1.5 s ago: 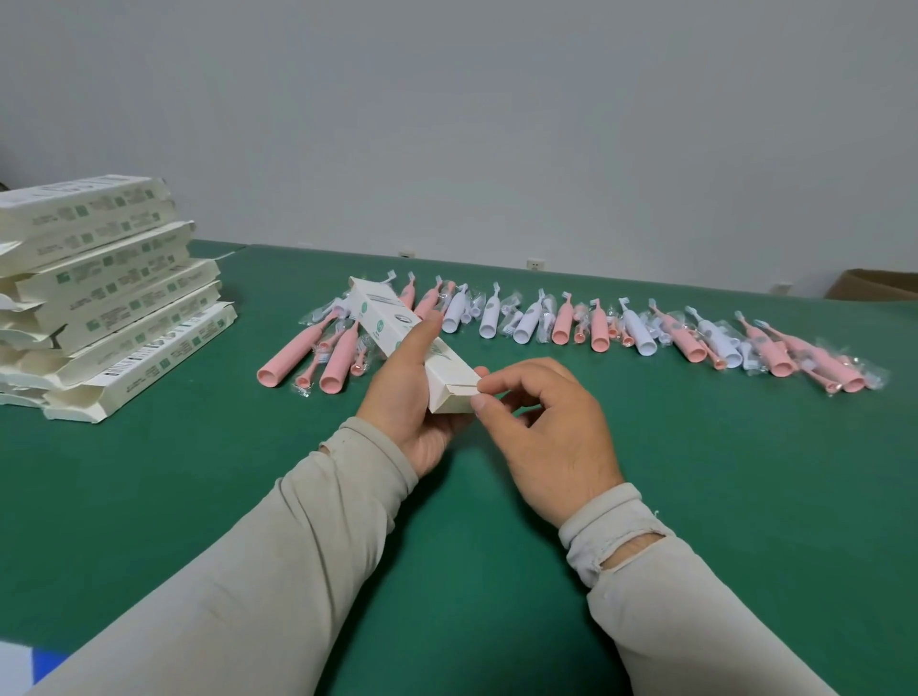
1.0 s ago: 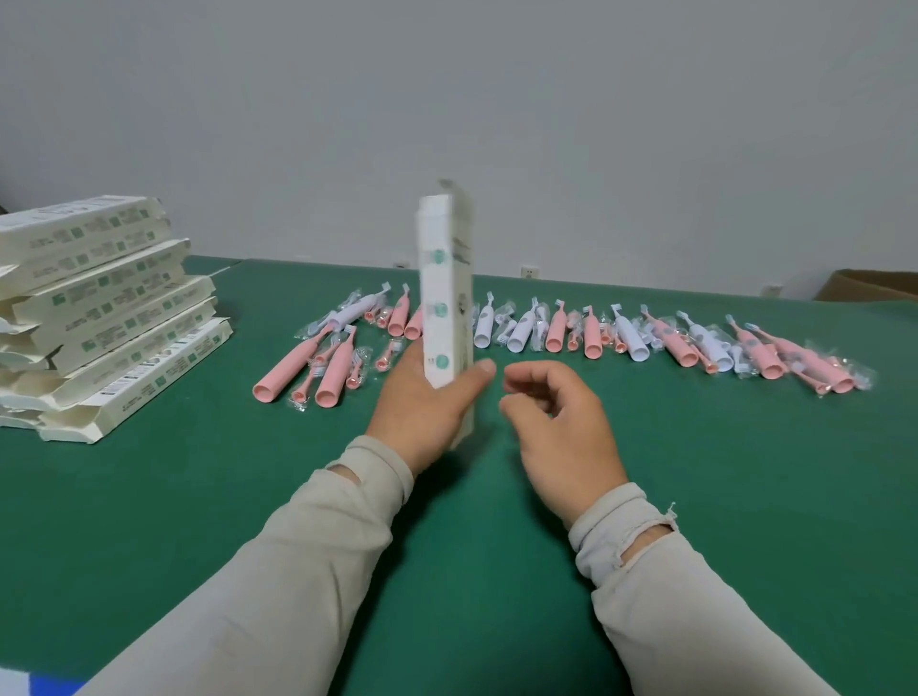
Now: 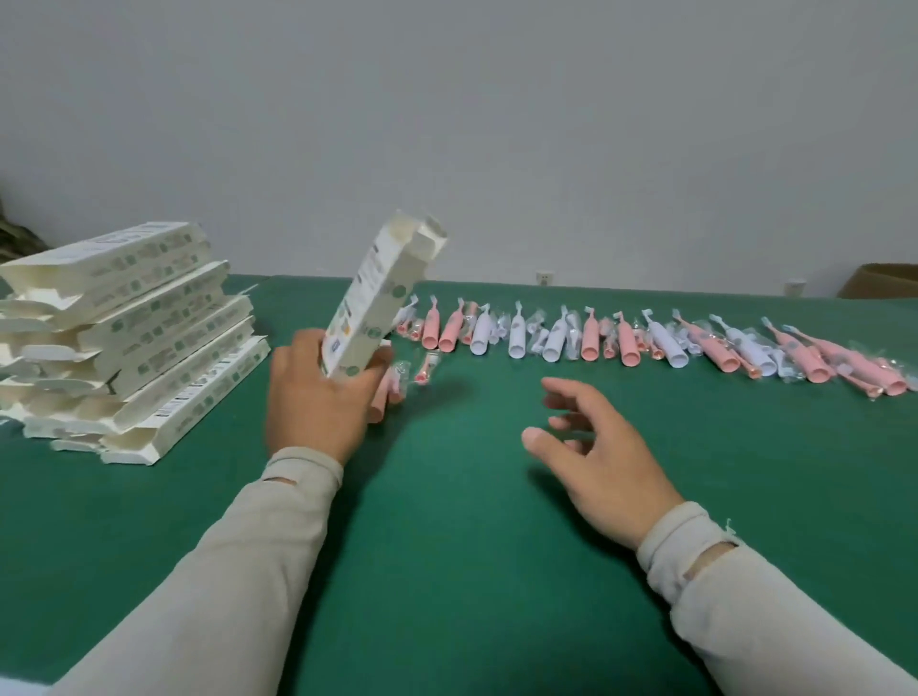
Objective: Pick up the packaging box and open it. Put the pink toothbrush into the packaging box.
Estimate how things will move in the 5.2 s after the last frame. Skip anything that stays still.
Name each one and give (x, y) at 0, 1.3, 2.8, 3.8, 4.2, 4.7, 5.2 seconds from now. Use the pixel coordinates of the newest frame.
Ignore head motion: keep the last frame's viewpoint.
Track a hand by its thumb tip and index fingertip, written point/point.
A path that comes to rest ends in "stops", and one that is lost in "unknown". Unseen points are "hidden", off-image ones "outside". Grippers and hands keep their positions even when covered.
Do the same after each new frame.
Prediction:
white toothbrush packaging box: (382, 297) (354, 297) (537, 370) (547, 401) (542, 391) (538, 388) (545, 394)
pink electric toothbrush: (380, 397) (411, 401) (696, 341) (664, 427) (651, 382) (645, 393) (639, 403)
left hand: (388, 348)/(343, 348) (363, 347)/(325, 347) (493, 410)/(471, 364) (484, 419)/(495, 363) (498, 427)/(497, 374) (480, 415)/(484, 363) (492, 423)/(492, 367)
right hand: (527, 427)/(533, 383) (432, 416)/(388, 393) (696, 364)/(684, 314) (663, 444)/(631, 411) (645, 413)/(641, 378) (684, 399)/(673, 381) (654, 402)/(656, 399)

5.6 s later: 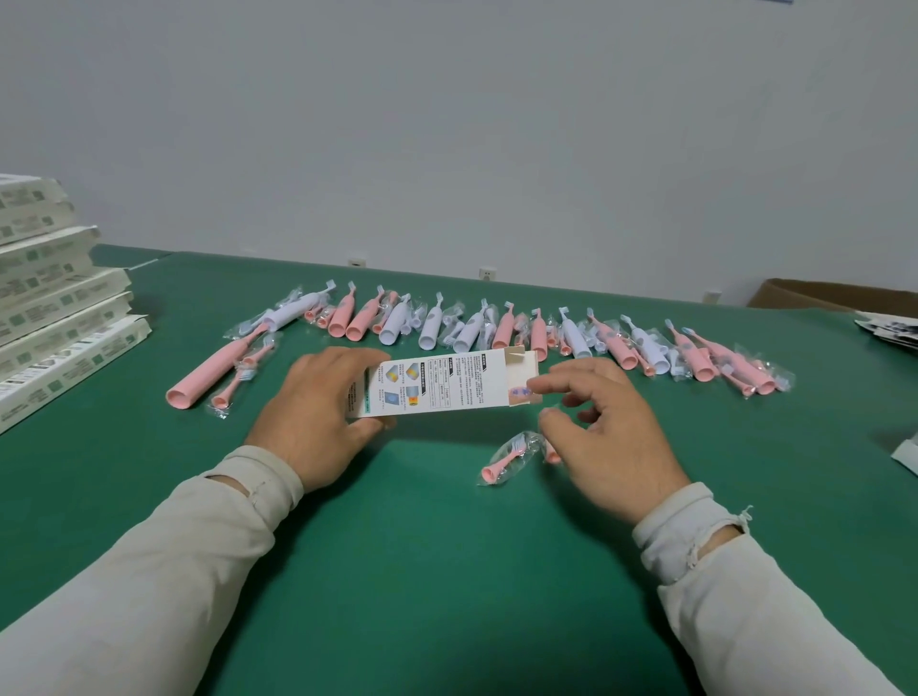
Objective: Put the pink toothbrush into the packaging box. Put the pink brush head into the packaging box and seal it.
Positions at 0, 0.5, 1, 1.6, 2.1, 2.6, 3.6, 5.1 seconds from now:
white toothbrush packaging box: (436, 385) (434, 375) (434, 376) (448, 393) (448, 399) (446, 392) (424, 365) (441, 391)
pink electric toothbrush: (519, 395) (513, 382) (510, 383) (526, 413) (527, 420) (530, 415) hidden hidden
wrapped pink brush head: (506, 459) (506, 459) (506, 459) (506, 459) (506, 459) (506, 459) (486, 444) (530, 393)
left hand: (383, 414)/(388, 356) (384, 408)/(384, 350) (384, 410)/(385, 352) (391, 416)/(397, 352) (392, 422)/(400, 360) (396, 422)/(400, 359) (366, 401)/(357, 343) (398, 424)/(394, 369)
right hand: (542, 411)/(523, 389) (529, 412)/(520, 384) (517, 418)/(507, 379) (527, 407)/(518, 397) (525, 419)/(517, 413) (527, 409)/(524, 412) (485, 428)/(484, 431) (534, 413)/(539, 423)

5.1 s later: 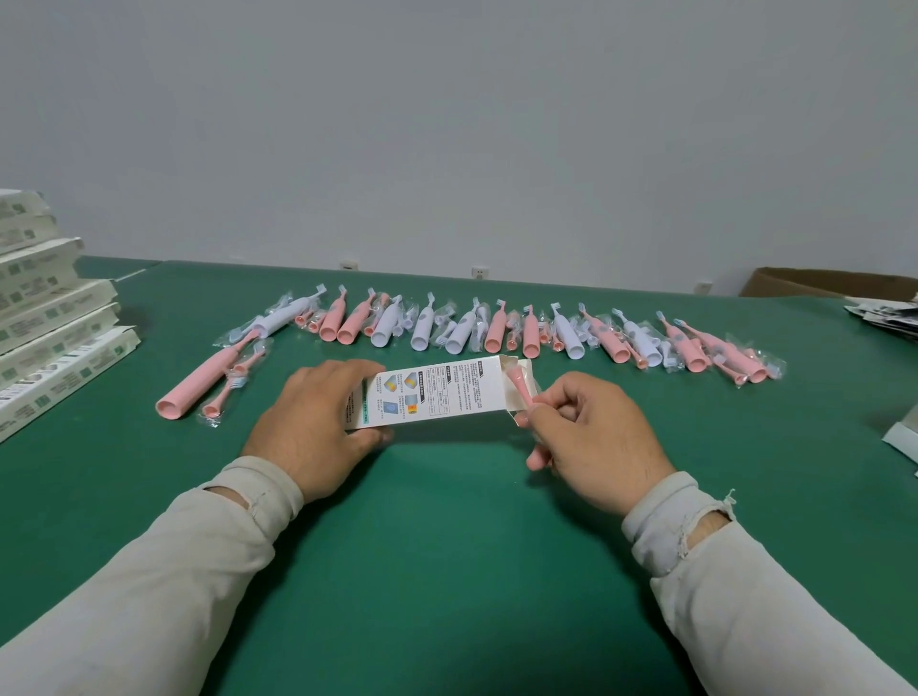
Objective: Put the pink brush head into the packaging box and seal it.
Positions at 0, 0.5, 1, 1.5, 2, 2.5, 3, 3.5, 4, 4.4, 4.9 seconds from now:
white toothbrush packaging box: (433, 392) (441, 393) (439, 396) (452, 405) (430, 391) (441, 392) (448, 401) stops
wrapped pink brush head: (545, 453) (545, 453) (545, 453) (545, 453) (545, 453) (563, 444) (578, 377) (534, 393) (528, 403) hidden hidden
left hand: (391, 426)/(385, 372) (382, 418)/(388, 354) (379, 419)/(386, 354) (396, 428)/(403, 363) (380, 420)/(376, 361) (388, 424)/(381, 363) (397, 430)/(394, 368) (396, 428)/(393, 365) (399, 430)/(396, 365) stops
right hand: (526, 410)/(532, 420) (543, 398)/(539, 413) (556, 390)/(541, 380) (539, 392)/(532, 393) (583, 397)/(582, 397) (552, 449)/(553, 407) (571, 374)/(581, 340) (556, 386)/(552, 351) (547, 392)/(552, 398) (557, 394)/(546, 369) (530, 393)/(516, 371)

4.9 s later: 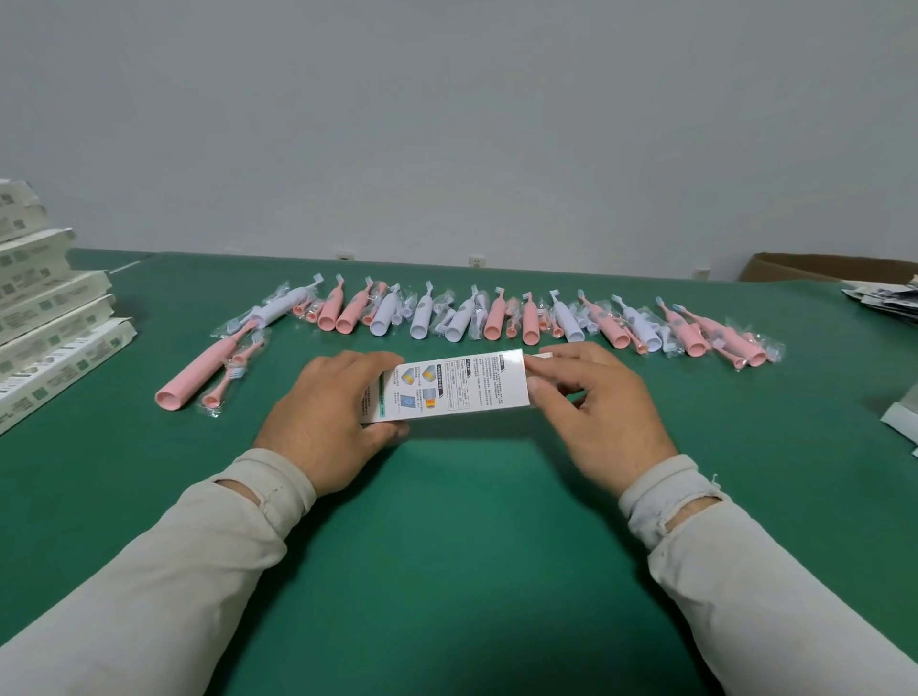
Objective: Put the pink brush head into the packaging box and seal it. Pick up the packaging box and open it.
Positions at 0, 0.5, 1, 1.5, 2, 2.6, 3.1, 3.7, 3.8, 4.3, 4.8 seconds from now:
white toothbrush packaging box: (449, 385) (446, 377) (449, 379) (456, 383) (480, 377) (598, 444) outside outside outside hidden hidden
white toothbrush packaging box: (16, 194) (16, 194) (16, 194) (16, 194) (16, 194) (16, 194) (16, 194) (16, 194) (16, 194) (16, 194) outside
left hand: (404, 422)/(401, 358) (404, 416)/(398, 356) (404, 413)/(399, 351) (407, 415)/(402, 349) (425, 429)/(427, 357) (514, 435)/(490, 392) (589, 402)/(586, 390) (574, 423)/(577, 419) (569, 415)/(570, 407) (368, 460)/(356, 444) outside
right hand: (532, 379)/(517, 356) (537, 361)/(540, 328) (537, 372)/(536, 375) (537, 375)/(538, 378) (547, 362)/(562, 345) (518, 437)/(501, 392) outside outside (824, 366)/(818, 338) (447, 426)/(441, 418) (362, 422)/(362, 414)

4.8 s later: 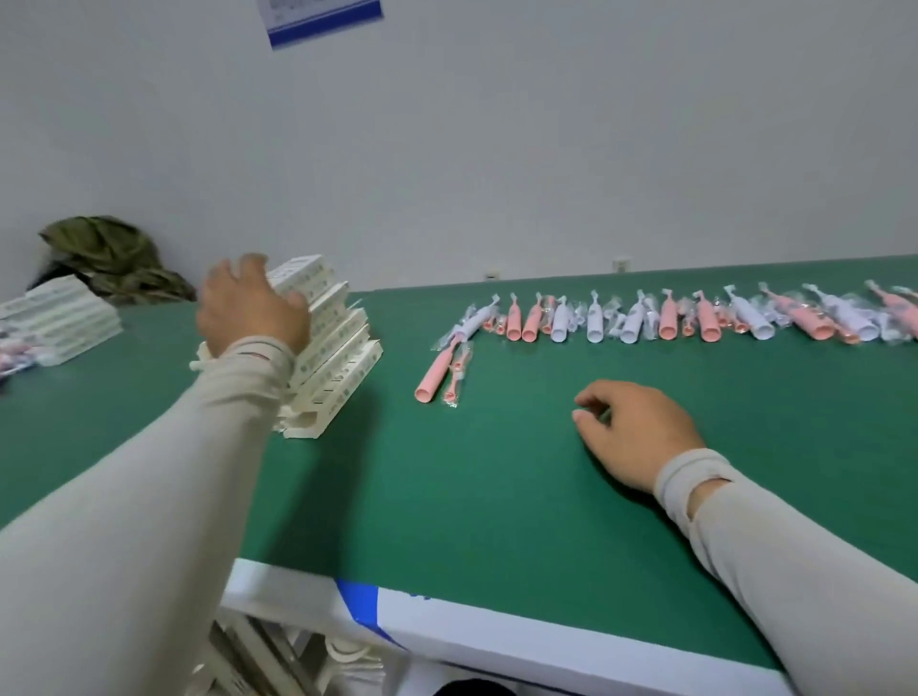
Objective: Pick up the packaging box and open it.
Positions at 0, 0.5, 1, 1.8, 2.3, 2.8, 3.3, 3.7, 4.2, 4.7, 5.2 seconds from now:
white toothbrush packaging box: (291, 274) (291, 283) (456, 253) (564, 362) (534, 360) (542, 346) (535, 352) (548, 349) (622, 351) (619, 373) (502, 364)
pink electric toothbrush: (436, 372) (436, 372) (436, 372) (436, 372) (436, 372) (436, 372) (436, 372) (436, 372) (436, 372) (436, 372) (458, 345)
left hand: (288, 290)/(256, 266) (270, 304)/(249, 302) (433, 295)/(430, 316) (574, 323)/(597, 338) (538, 326)/(553, 348) (579, 336)/(597, 340) (557, 328)/(564, 335) (580, 327)/(574, 306) (582, 406)/(565, 353) (596, 414)/(553, 389) (502, 373)/(464, 353)
right hand: (577, 407)/(574, 402) (596, 405)/(595, 416) (590, 366)/(589, 371) (602, 373)/(585, 400) (589, 404)/(602, 398) (591, 397)/(604, 397) (596, 393)/(594, 378) (600, 390)/(599, 388) (701, 315)/(675, 334) (671, 357)/(652, 363) (655, 362)/(648, 369)

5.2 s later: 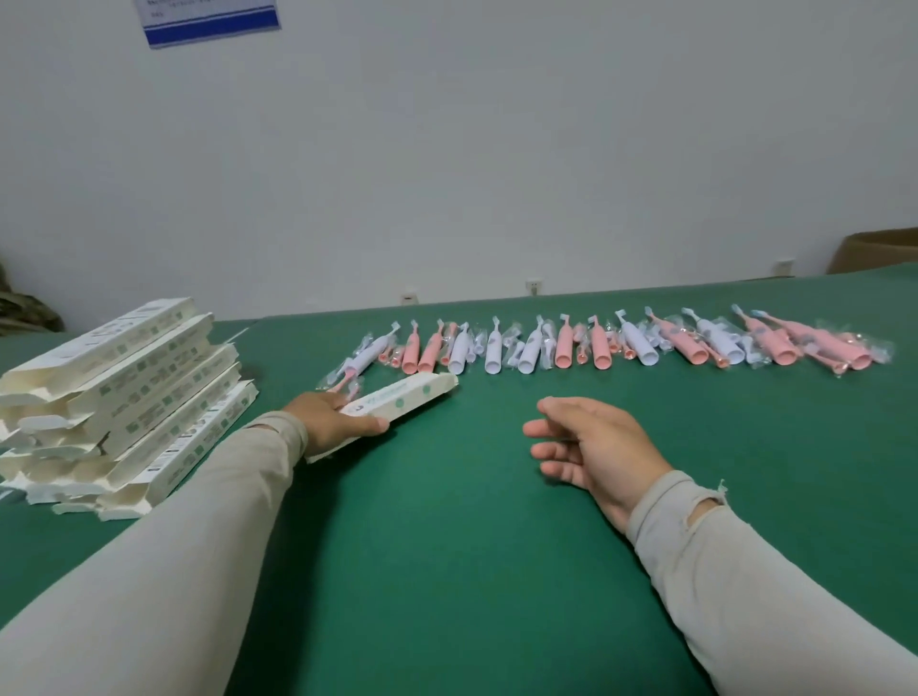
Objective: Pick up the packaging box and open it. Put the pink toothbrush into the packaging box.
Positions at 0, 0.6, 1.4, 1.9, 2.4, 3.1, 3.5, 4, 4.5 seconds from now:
white toothbrush packaging box: (387, 406) (553, 459) (488, 374) (466, 398) (475, 394) (492, 399) (494, 402) (503, 410) (486, 395)
pink electric toothbrush: (339, 386) (497, 437) (538, 491) (548, 430) (596, 394) (569, 394) (566, 400) hidden hidden
wrapped pink brush head: (336, 434) (336, 434) (336, 434) (336, 434) (336, 434) (336, 434) (336, 434) (336, 434) (548, 475)
left hand: (387, 417)/(350, 393) (539, 496)/(501, 472) (470, 422)/(439, 399) (433, 434)/(416, 390) (438, 431)/(426, 379) (453, 431)/(441, 378) (455, 431)/(442, 380) (464, 436)/(459, 384) (445, 427)/(430, 377)
right hand: (541, 402)/(535, 410) (627, 366)/(621, 368) (584, 461)/(530, 449) (593, 412)/(584, 409) (643, 405)/(634, 396) (610, 373)/(590, 348) (617, 371)/(621, 368) (566, 414)/(551, 417) (561, 467)/(554, 468)

